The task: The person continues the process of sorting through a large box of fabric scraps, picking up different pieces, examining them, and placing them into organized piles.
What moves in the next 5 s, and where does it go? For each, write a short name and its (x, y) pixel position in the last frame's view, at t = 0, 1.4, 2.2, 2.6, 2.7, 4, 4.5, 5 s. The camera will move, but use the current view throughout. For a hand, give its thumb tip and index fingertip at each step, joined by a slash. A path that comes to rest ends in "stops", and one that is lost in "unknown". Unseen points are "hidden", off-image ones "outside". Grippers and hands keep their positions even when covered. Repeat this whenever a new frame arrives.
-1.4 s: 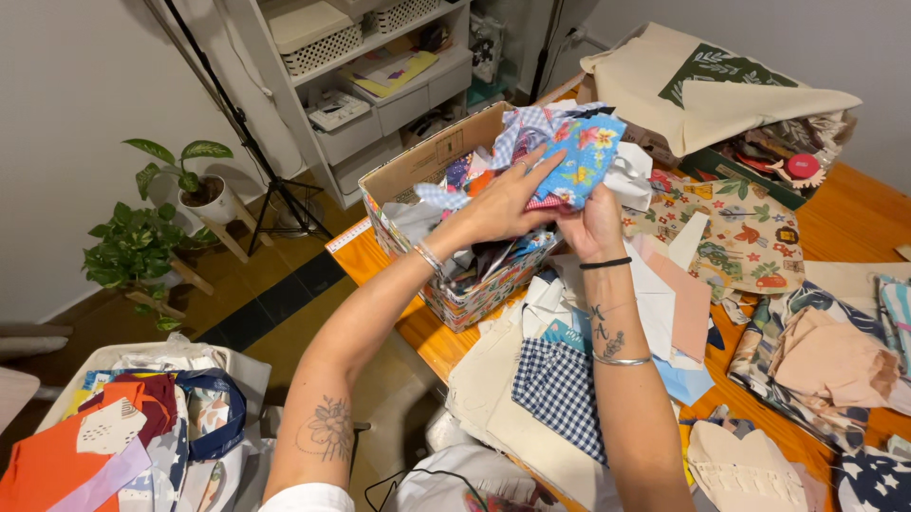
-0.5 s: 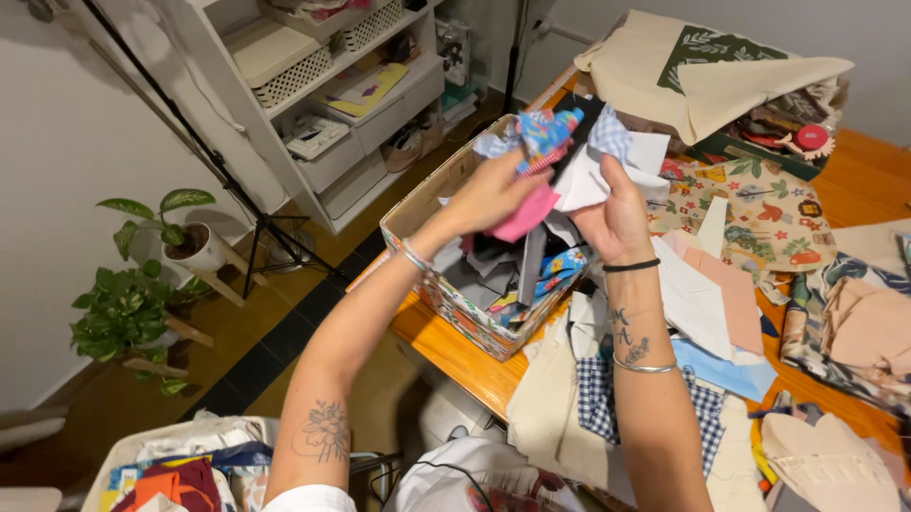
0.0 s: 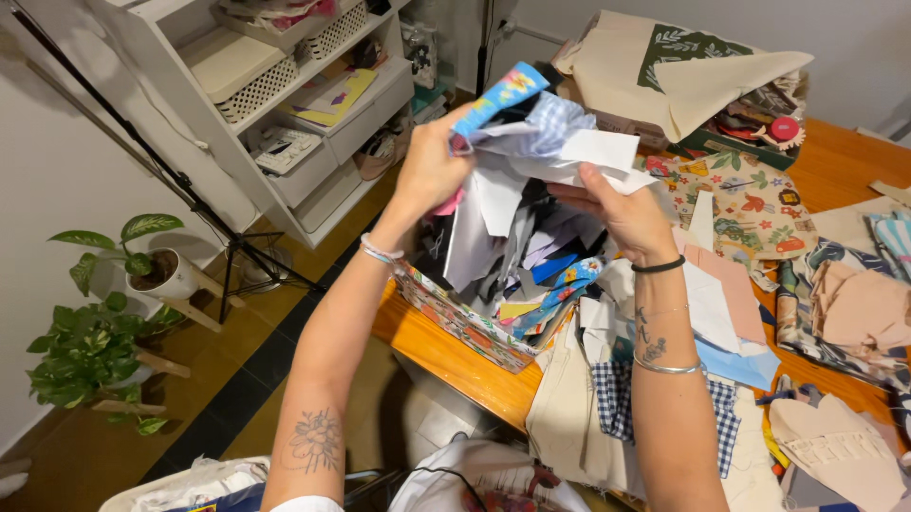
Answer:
lilac fabric piece: hidden hidden hidden hidden hidden (528, 94) (556, 120) (521, 71)
black and silver fabric: (520, 213) (576, 150) (528, 137) (497, 128) (470, 118) (433, 100) (443, 115) (477, 145)
bright blue fabric piece: hidden hidden hidden (526, 230) (526, 200) (576, 271) stops
blue floral fabric scrap: (501, 97) (535, 121) hidden hidden hidden hidden hidden hidden
pink fabric scrap: (447, 203) (515, 232) (466, 236) stops
light blue gingham scrap: (541, 128) (634, 112) (604, 154) hidden hidden hidden hidden (548, 137)
left hand: (469, 166)/(495, 108) (592, 202)/(564, 176) (514, 177)/(482, 163) (504, 173)/(470, 173) (451, 161)/(446, 150) (432, 130)/(413, 110) (433, 121)/(408, 110) (478, 211)/(471, 196)
right hand: (581, 164)/(565, 169) (539, 134)/(544, 135) (542, 188)/(550, 189) (525, 159)/(533, 140) (540, 145)/(554, 109) (640, 157)/(624, 138) (550, 186)/(555, 150) (527, 173)/(503, 171)

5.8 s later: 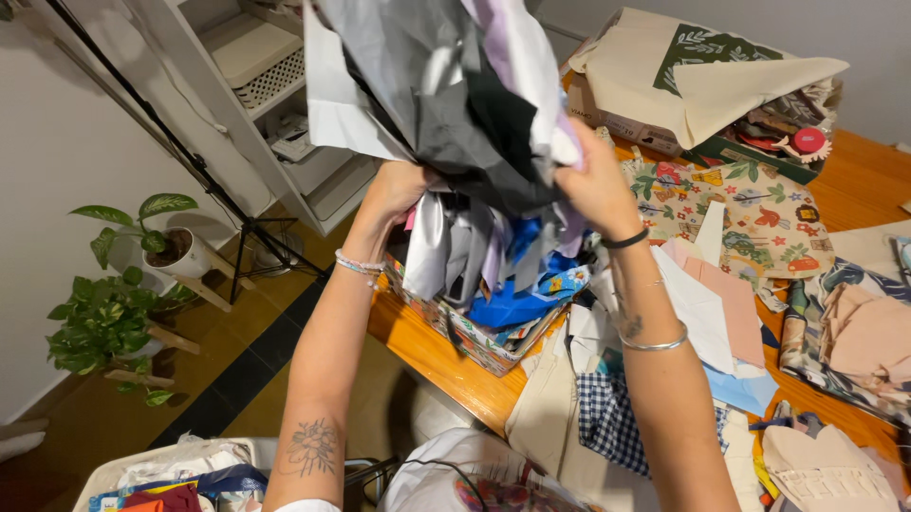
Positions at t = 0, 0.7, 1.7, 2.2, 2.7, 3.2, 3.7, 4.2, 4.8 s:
lilac fabric piece: (520, 64) (647, 114) (799, 166) (767, 257) outside (866, 362) outside outside outside
black and silver fabric: (434, 121) (532, 229) (536, 236) (519, 219) stops
dark green fabric piece: (498, 142) (717, 46) (724, 248) (655, 282) stops
off-white fabric piece: hidden hidden (778, 244) (648, 323) stops
bright blue fabric piece: (520, 292) (628, 178) hidden hidden hidden hidden hidden (647, 207) (647, 207)
left hand: (464, 164)/(450, 152) (492, 221)/(452, 188) (601, 220)/(579, 225) (730, 178)/(755, 170) (810, 186)/(769, 215) (808, 280)/(822, 220) (857, 319)/(869, 281) outside outside
right hand: (552, 177)/(541, 126) (710, 129)/(707, 103) (890, 303)/(892, 206) (835, 354)/(859, 262) outside outside outside outside outside

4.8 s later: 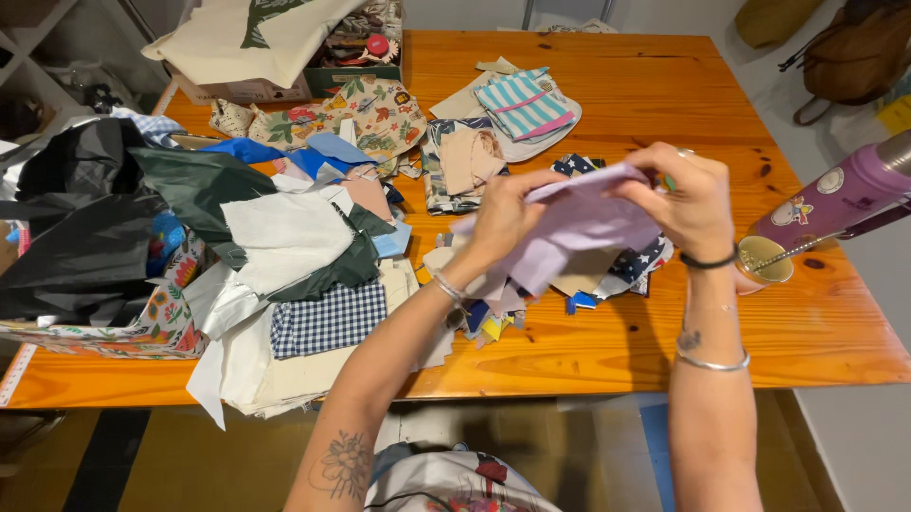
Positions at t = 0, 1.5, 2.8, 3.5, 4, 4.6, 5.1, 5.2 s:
lilac fabric piece: (576, 220) (497, 273) (569, 213) (567, 265) (574, 274) (577, 286) (568, 285) (567, 270)
brown paper pattern piece: hidden (577, 213) (604, 277) (616, 246) (597, 233) (613, 241) (621, 237) (624, 232)
left hand: (562, 206)/(574, 197) (425, 267)/(413, 234) (545, 210)/(549, 199) (551, 251)/(552, 246) (557, 250)/(557, 247) (556, 244)/(551, 243) (557, 225)/(556, 220) (560, 212)/(560, 203)
right hand: (603, 190)/(614, 176) (574, 228)/(581, 209) (656, 248)/(656, 246) (646, 208)/(652, 201) (649, 239)/(656, 238) (650, 255)/(674, 232) (660, 248)/(673, 235) (653, 242)/(667, 231)

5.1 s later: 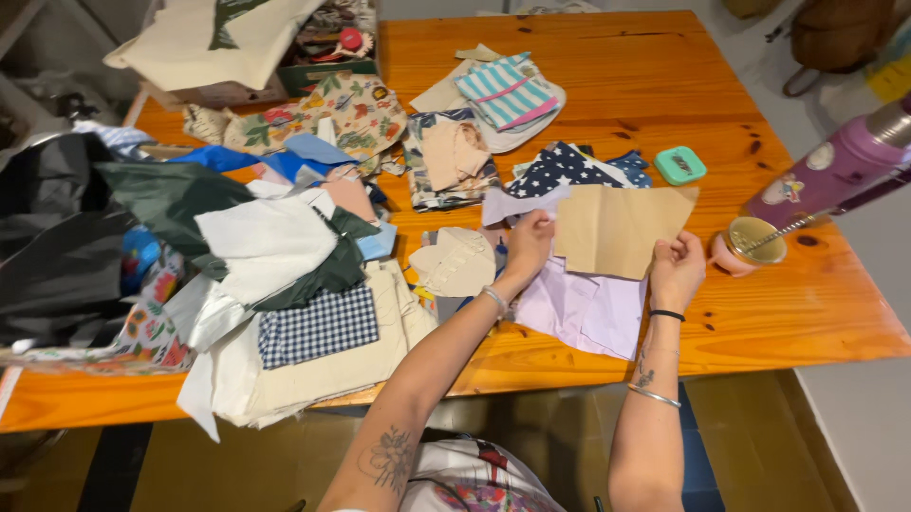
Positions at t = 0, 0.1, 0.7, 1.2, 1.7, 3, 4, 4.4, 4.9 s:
lilac fabric piece: (569, 287) (565, 275) (368, 210) stops
brown paper pattern piece: (622, 230) (625, 225) (581, 225) (566, 251) stops
black and silver fabric: (60, 242) (60, 242) (60, 242) (60, 242) (60, 242) (181, 182) (159, 240) (182, 271) (179, 195)
off-white fabric piece: (266, 246) (266, 246) (250, 258) (237, 232) (205, 262) (185, 285) stops
smooth white fabric piece: hidden hidden hidden hidden hidden hidden outside (84, 231) outside
left hand: (555, 225)/(553, 219) (557, 211)/(557, 202) (336, 273)/(291, 220) (200, 236)/(203, 222) (128, 305)/(37, 234) (40, 219)/outside (52, 171)/(73, 148) (88, 251)/(91, 239) outside
right hand: (665, 242)/(677, 228) (657, 238)/(671, 225) (616, 211)/(620, 199) (429, 246)/(432, 201) (203, 274)/(188, 206) (138, 166)/(148, 139) (216, 168)/(210, 138) (182, 277)/(181, 187) (229, 171)/(211, 152)

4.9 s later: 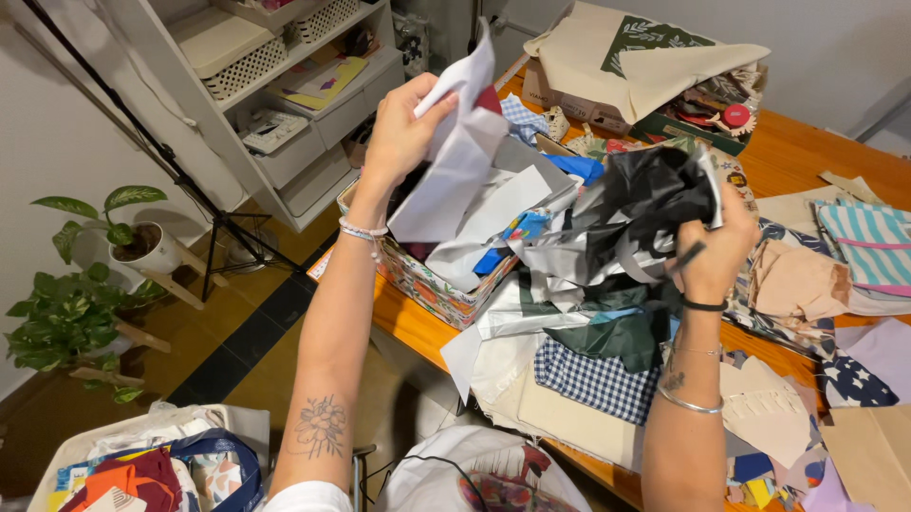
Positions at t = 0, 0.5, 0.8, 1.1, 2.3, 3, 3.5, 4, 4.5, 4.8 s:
black and silver fabric: (633, 213) (694, 216) (697, 215) (682, 213) (478, 155) (448, 163) (410, 174) stops
dark green fabric piece: (605, 327) (605, 327) (605, 327) (605, 327) (605, 327) (595, 289) (623, 284) (649, 281) (636, 102) (500, 145)
off-white fabric piece: (559, 275) (559, 275) (559, 275) (559, 275) (559, 275) (559, 275) (559, 275) (608, 205) (495, 56) (452, 176)
smooth white fabric piece: (455, 149) (488, 117) (451, 153) (451, 153) (451, 153) hidden hidden hidden hidden hidden
left hand: (455, 98)/(450, 112) (440, 91)/(435, 74) (485, 229)/(475, 195) (473, 212)/(457, 165) (519, 186)/(494, 105) (470, 232)/(488, 197) (603, 342)/(597, 305) (642, 257)/(644, 243) (547, 118)/(562, 93) (478, 229)/(490, 200)
right hand: (698, 219)/(692, 196) (768, 231)/(769, 222) (776, 220)/(774, 224) (753, 220)/(749, 206) (499, 148)/(487, 109) (604, 252)/(602, 239) (664, 238)/(655, 229) (618, 275)/(638, 224) (552, 164)/(580, 87) (543, 228)/(540, 196)

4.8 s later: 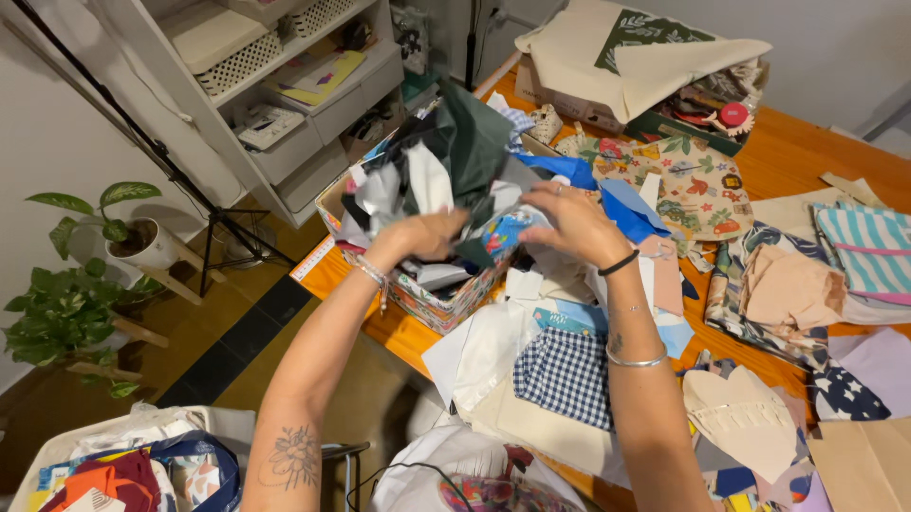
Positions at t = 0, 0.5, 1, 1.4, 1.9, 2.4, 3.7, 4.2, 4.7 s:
dark green fabric piece: (467, 149) (483, 117) (477, 134) (493, 71) (493, 71) hidden hidden hidden hidden
off-white fabric piece: (430, 178) (438, 239) hidden hidden hidden hidden hidden hidden hidden
bright blue fabric piece: (562, 169) (562, 169) (552, 126) (393, 132) (378, 109) stops
left hand: (458, 232)/(471, 203) (501, 173)/(486, 127) (479, 140)/(474, 128) (524, 109)/(532, 90) (485, 135)/(483, 147) (511, 178)/(516, 144) (488, 212)/(476, 210) (480, 199)/(497, 184) (461, 185)/(461, 183)
right hand: (521, 233)/(519, 200) (464, 210)/(461, 200) (587, 129)/(580, 118) (426, 247)/(412, 246) (556, 137)/(546, 130) (433, 231)/(423, 214) (463, 224)/(445, 223) (504, 202)/(502, 209) (518, 203)/(511, 207)

